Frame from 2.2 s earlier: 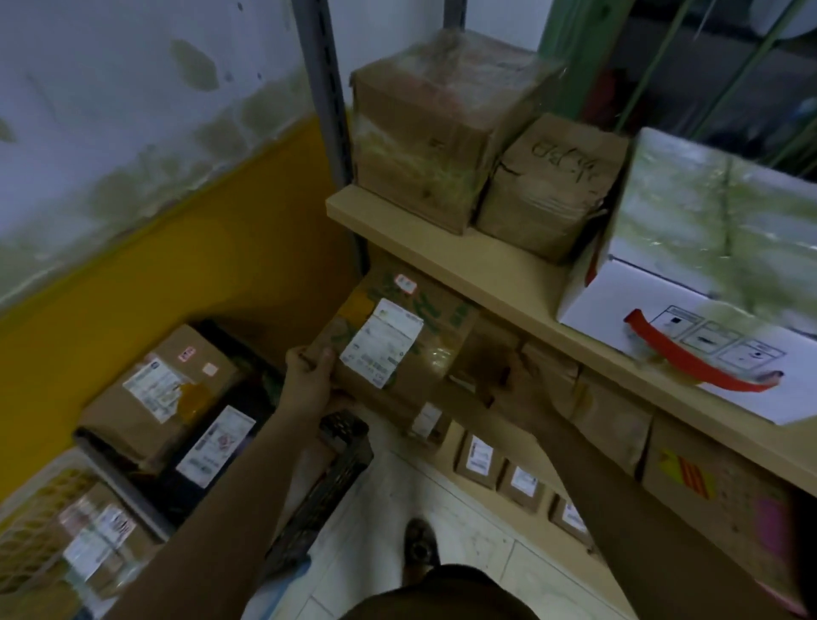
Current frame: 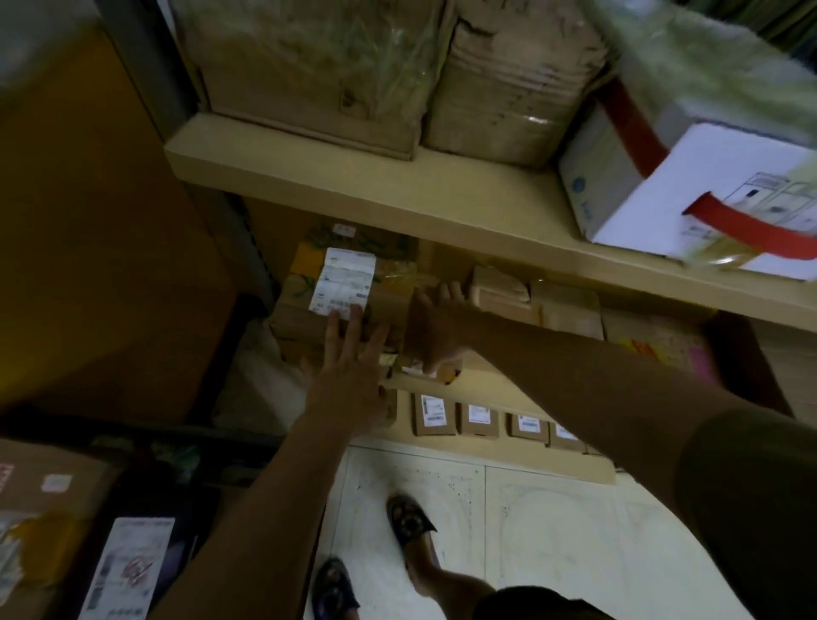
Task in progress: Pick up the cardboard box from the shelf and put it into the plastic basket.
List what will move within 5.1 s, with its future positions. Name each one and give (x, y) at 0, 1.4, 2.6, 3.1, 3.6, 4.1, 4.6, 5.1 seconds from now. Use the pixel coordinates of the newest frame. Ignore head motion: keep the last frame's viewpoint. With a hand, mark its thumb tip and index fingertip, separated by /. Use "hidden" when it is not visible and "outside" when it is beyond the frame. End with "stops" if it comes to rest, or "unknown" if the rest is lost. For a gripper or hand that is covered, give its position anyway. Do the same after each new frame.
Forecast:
small cardboard box with yellow tape: (431, 335) (534, 405) (489, 374) (445, 323) (435, 324) (438, 309) stops
small cardboard box marked 1-7: (500, 297) (500, 297) (500, 297) (500, 297) (500, 297) (500, 297) (508, 324) (525, 340)
left hand: (387, 387)/(382, 319) (499, 449)/(450, 371) (477, 386)/(447, 367) (377, 365)/(378, 296) (375, 377)/(376, 302) (372, 379)/(375, 301) (368, 381)/(374, 302) (498, 354)/(515, 288)
right hand: (418, 368)/(418, 286) (652, 446)/(653, 353) (534, 420)/(513, 405) (448, 345)/(446, 359) (443, 348)/(445, 367) (467, 345)/(468, 367) (505, 338)/(497, 368) (504, 408)/(524, 410)

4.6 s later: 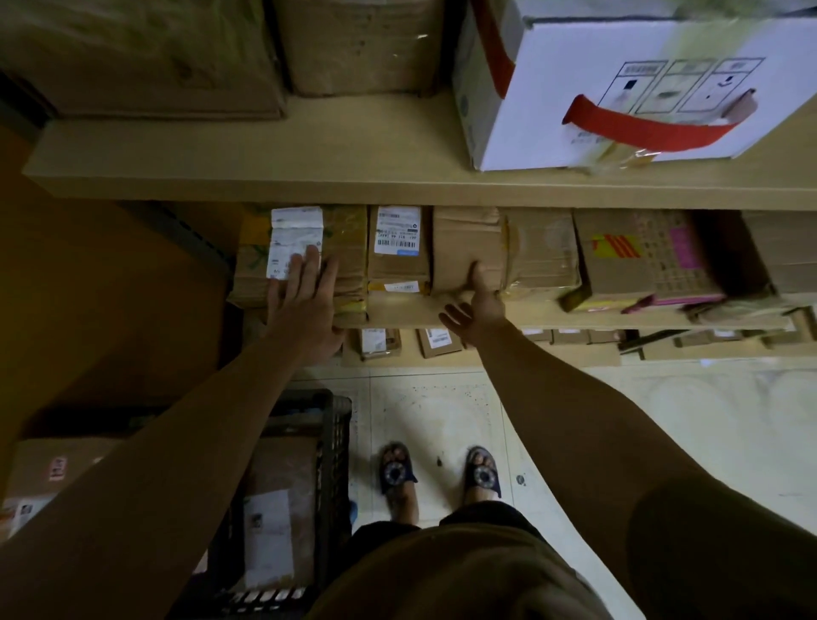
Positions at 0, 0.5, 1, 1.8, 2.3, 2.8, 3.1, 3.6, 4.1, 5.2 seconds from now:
small cardboard box marked 1-7: (467, 249) (469, 269) (475, 293) (517, 391) (538, 397) (514, 355) (483, 289) (474, 249) (465, 258) (514, 253)
left hand: (341, 332)/(329, 256) (453, 285)/(460, 215) (478, 275)/(476, 275) (491, 371)/(466, 338) (531, 399)/(463, 320) (475, 343)/(427, 288) (415, 280)/(414, 253) (378, 321)/(365, 249) (379, 326)/(364, 250) (536, 313)/(536, 317)
right hand: (468, 263)/(470, 292) (478, 330)/(501, 326) (508, 317)/(502, 312) (570, 395)/(554, 367) (584, 401)/(557, 376) (538, 393)/(536, 354) (478, 320)/(466, 320) (467, 242)/(470, 260) (464, 265)/(465, 285) (594, 306)/(599, 264)

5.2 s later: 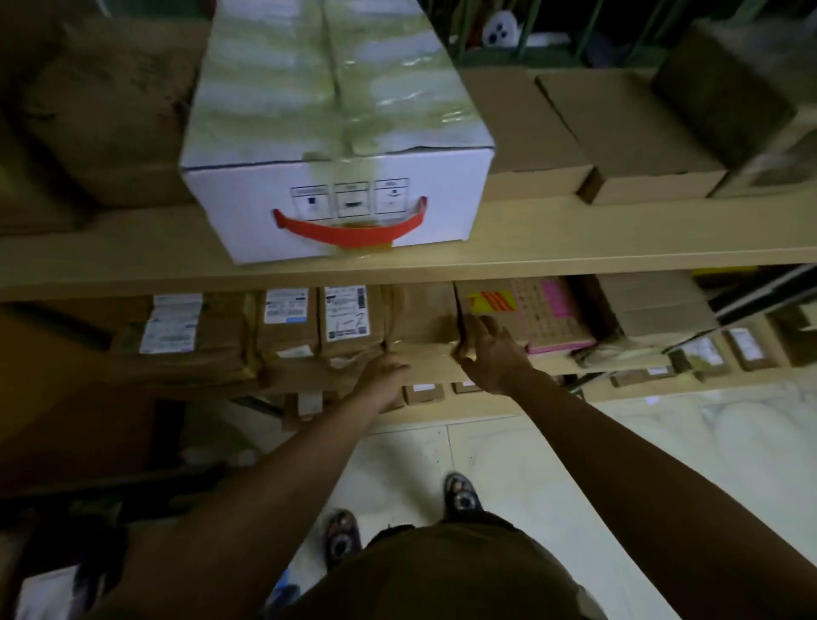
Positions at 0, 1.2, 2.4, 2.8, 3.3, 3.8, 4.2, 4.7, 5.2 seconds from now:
cardboard box wrapped in clear tape: (423, 317) (443, 333) (420, 438) (427, 454) (416, 464) (423, 439) (447, 364) (431, 327) (437, 320)
left hand: (410, 370)/(411, 373) (411, 368)/(408, 365) (380, 452)/(395, 416) (363, 456)/(347, 416) (368, 462)/(338, 416) (369, 434)/(355, 408) (400, 359)/(389, 348) (385, 373)/(371, 327) (365, 390)/(369, 333)
right hand: (463, 360)/(468, 320) (479, 338)/(484, 300) (464, 405)/(464, 373) (461, 410)/(460, 388) (456, 426)/(456, 383) (455, 461)/(441, 443) (444, 397)/(433, 390) (425, 355)/(435, 362) (428, 341)/(429, 360)

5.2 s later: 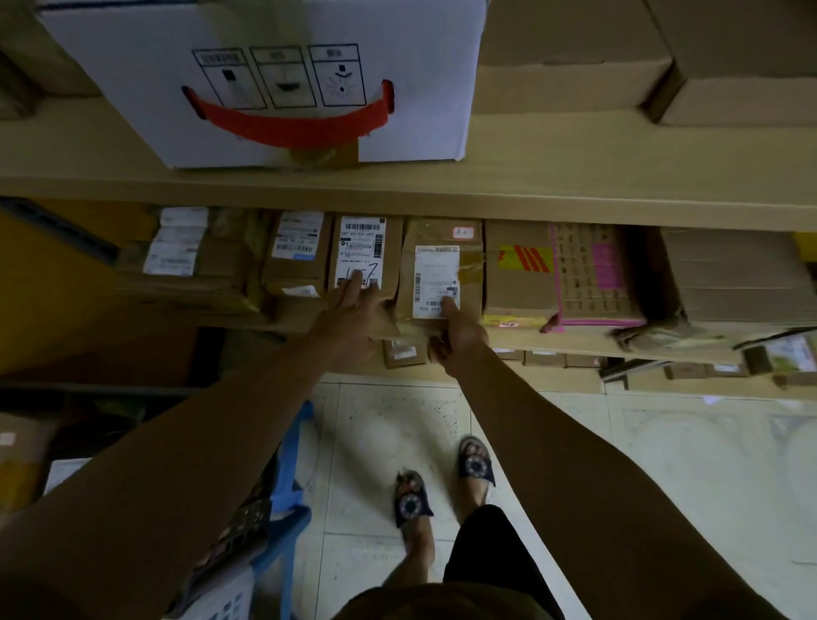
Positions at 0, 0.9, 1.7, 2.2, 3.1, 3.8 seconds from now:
cardboard box with yellow and red tape: (520, 272) (520, 272) (531, 260) (556, 304) (491, 346) (447, 375)
left hand: (362, 341)/(374, 280) (512, 318)/(495, 276) (576, 290)/(511, 254) (610, 376)/(536, 331) (444, 417)/(433, 360) (396, 404)/(386, 378)
right hand: (437, 297)/(438, 318) (587, 346)/(581, 295) (600, 348)/(569, 299) (624, 294)/(597, 295) (558, 345)/(528, 328) (491, 359)/(488, 354)

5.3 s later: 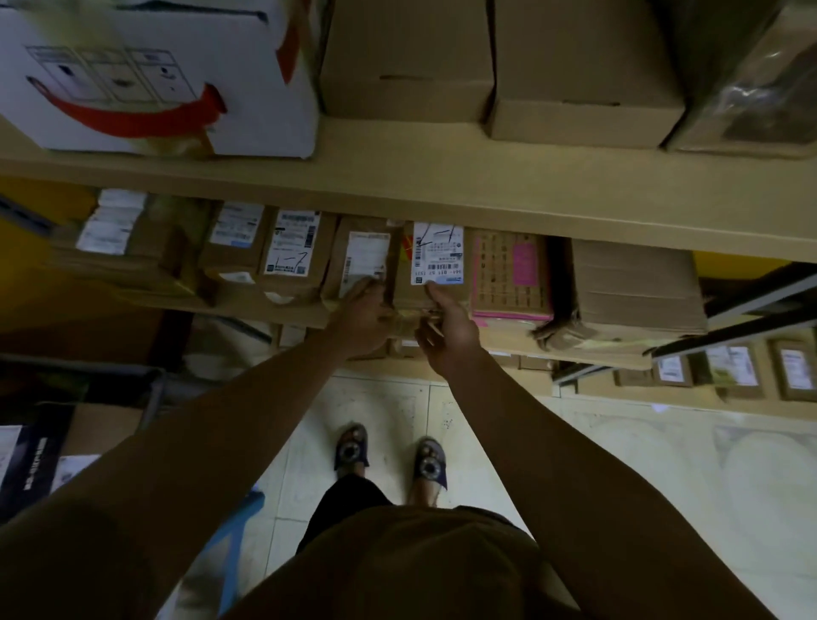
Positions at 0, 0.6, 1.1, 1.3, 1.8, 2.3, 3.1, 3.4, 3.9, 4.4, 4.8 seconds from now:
pink and brown cardboard box: (511, 275) (511, 275) (511, 275) (511, 275) (517, 268) (518, 269) (532, 308) (533, 301) (515, 327) (513, 340) (497, 341)
left hand: (396, 317)/(397, 302) (377, 339)/(380, 283) (452, 342)/(452, 347) (495, 341)/(503, 328) (498, 332)/(524, 278) (520, 336)/(532, 277) (537, 368)/(531, 349) (529, 365)/(524, 347) (522, 312)/(494, 267) (505, 335)/(487, 289) (456, 307)/(456, 273)
right hand: (423, 287)/(424, 297) (434, 295)/(435, 298) (527, 317)/(522, 299) (564, 303)/(568, 272) (589, 351)/(591, 289) (596, 339)/(591, 282) (584, 338)/(582, 293) (610, 293)/(619, 283) (525, 349)/(567, 291) (552, 325)/(529, 320) (529, 349)/(544, 323)

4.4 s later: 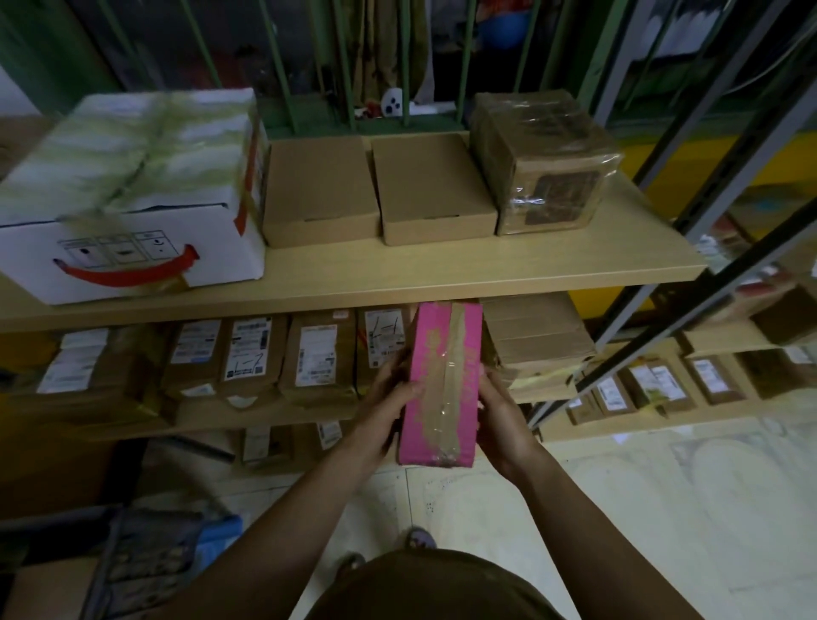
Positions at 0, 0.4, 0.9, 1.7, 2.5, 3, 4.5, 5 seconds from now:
pink and brown cardboard box: (442, 384) (430, 388) (433, 394) outside outside outside outside outside
left hand: (432, 380)/(414, 349) (393, 368)/(388, 341) (394, 383)/(384, 359) outside outside outside outside outside
right hand: (469, 366)/(455, 368) (460, 391)/(467, 368) (465, 392)/(470, 367) (104, 559)/(83, 545) outside outside outside outside

